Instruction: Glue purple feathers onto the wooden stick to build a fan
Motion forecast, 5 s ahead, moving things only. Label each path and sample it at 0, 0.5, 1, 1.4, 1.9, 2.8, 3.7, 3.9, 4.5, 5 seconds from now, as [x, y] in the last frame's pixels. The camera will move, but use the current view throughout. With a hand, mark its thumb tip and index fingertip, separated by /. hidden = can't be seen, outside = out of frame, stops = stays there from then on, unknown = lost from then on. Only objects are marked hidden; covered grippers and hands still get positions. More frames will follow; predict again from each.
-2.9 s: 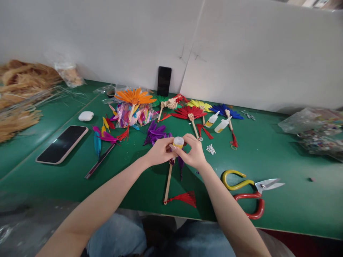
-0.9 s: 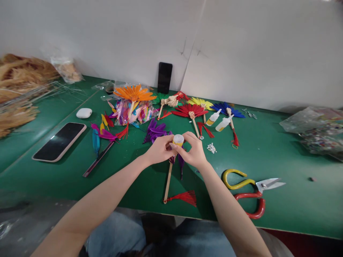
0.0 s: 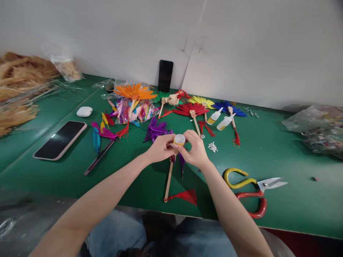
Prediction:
white glue bottle with yellow label: [179, 141] [179, 142] [178, 141] [177, 142] [178, 142] [170, 132] [167, 131] [170, 136] [178, 134] [194, 128]
left hand: [180, 149]/[180, 148] [180, 149]/[179, 148] [179, 148]/[178, 146] [178, 151]/[177, 147] [180, 151]/[179, 147] [179, 140]/[172, 136] [169, 125]/[166, 137] [170, 125]/[168, 140] [169, 126]/[170, 147] [165, 120]/[166, 136]
right hand: [174, 145]/[182, 146] [174, 145]/[182, 146] [173, 144]/[181, 145] [172, 145]/[177, 145] [173, 145]/[180, 146] [187, 134]/[183, 137] [183, 135]/[179, 126] [178, 140]/[172, 128] [177, 140]/[176, 131] [190, 132]/[194, 132]

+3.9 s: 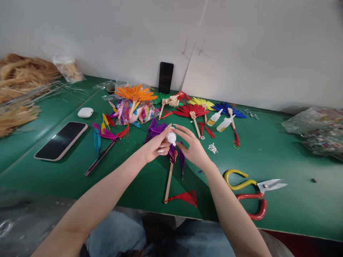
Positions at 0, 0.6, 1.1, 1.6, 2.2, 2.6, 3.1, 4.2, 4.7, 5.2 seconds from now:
white glue bottle with yellow label: [170, 137] [178, 135] [194, 130] stops
single purple feather: [182, 157] [182, 157] [182, 157] [182, 157] [183, 156] [184, 154] [181, 136] [180, 140] stops
left hand: [171, 126]/[168, 141] [169, 127]/[170, 148] [166, 122]/[167, 137] [169, 126]/[165, 136] [171, 128]/[163, 136] [171, 129]/[164, 136] [181, 147]/[173, 153] [168, 149]/[171, 147] [169, 174]/[176, 157] [170, 176]/[176, 155]
right hand: [178, 142]/[172, 129] [178, 142]/[176, 133] [190, 133]/[194, 133] [191, 137]/[194, 136] [180, 151]/[187, 152] [181, 148]/[186, 150] [180, 135]/[182, 136] [176, 140]/[180, 148] stops

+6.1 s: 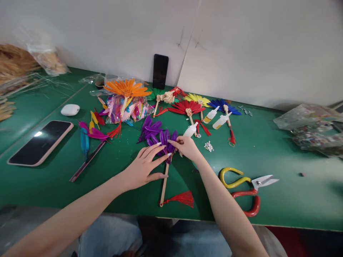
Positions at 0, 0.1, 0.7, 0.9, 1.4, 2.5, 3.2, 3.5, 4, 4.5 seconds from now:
single purple feather: [173, 142] [173, 142] [173, 142] [172, 142] [172, 142] [172, 142] [175, 139] [177, 136] stops
right hand: [168, 141]/[177, 147] [168, 141]/[176, 147] [168, 141]/[176, 147] [168, 141]/[176, 147] [168, 140]/[176, 147] [168, 140]/[176, 147] [173, 134]/[178, 143] [176, 131]/[180, 141] stops

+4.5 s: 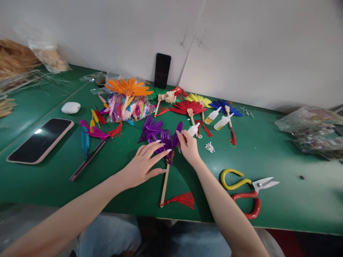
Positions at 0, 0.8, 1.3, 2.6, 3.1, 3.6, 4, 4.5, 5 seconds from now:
single purple feather: [177, 136] [178, 136] [181, 133] [174, 140] stops
right hand: [178, 133]/[181, 142] [179, 131]/[181, 141] [182, 129]/[183, 139] [174, 135]/[177, 144] [174, 136]/[176, 144] [173, 138]/[175, 145] stops

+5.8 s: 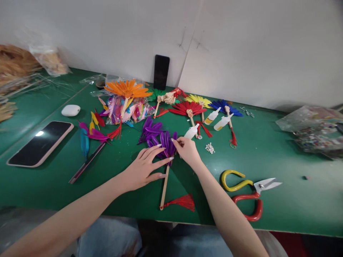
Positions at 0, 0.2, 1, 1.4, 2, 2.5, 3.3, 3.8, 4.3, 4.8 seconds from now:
single purple feather: [174, 143] [174, 142] [176, 136] [180, 134] [173, 139] [174, 141] stops
left hand: [164, 176]/[172, 159] [164, 175]/[171, 156] [163, 174]/[171, 155] [163, 173]/[169, 153] [163, 174]/[171, 156] stops
right hand: [173, 140]/[175, 147] [173, 138]/[176, 145] [176, 134]/[177, 139] [180, 133]/[180, 138] [173, 136]/[175, 143] [173, 138]/[177, 144] stops

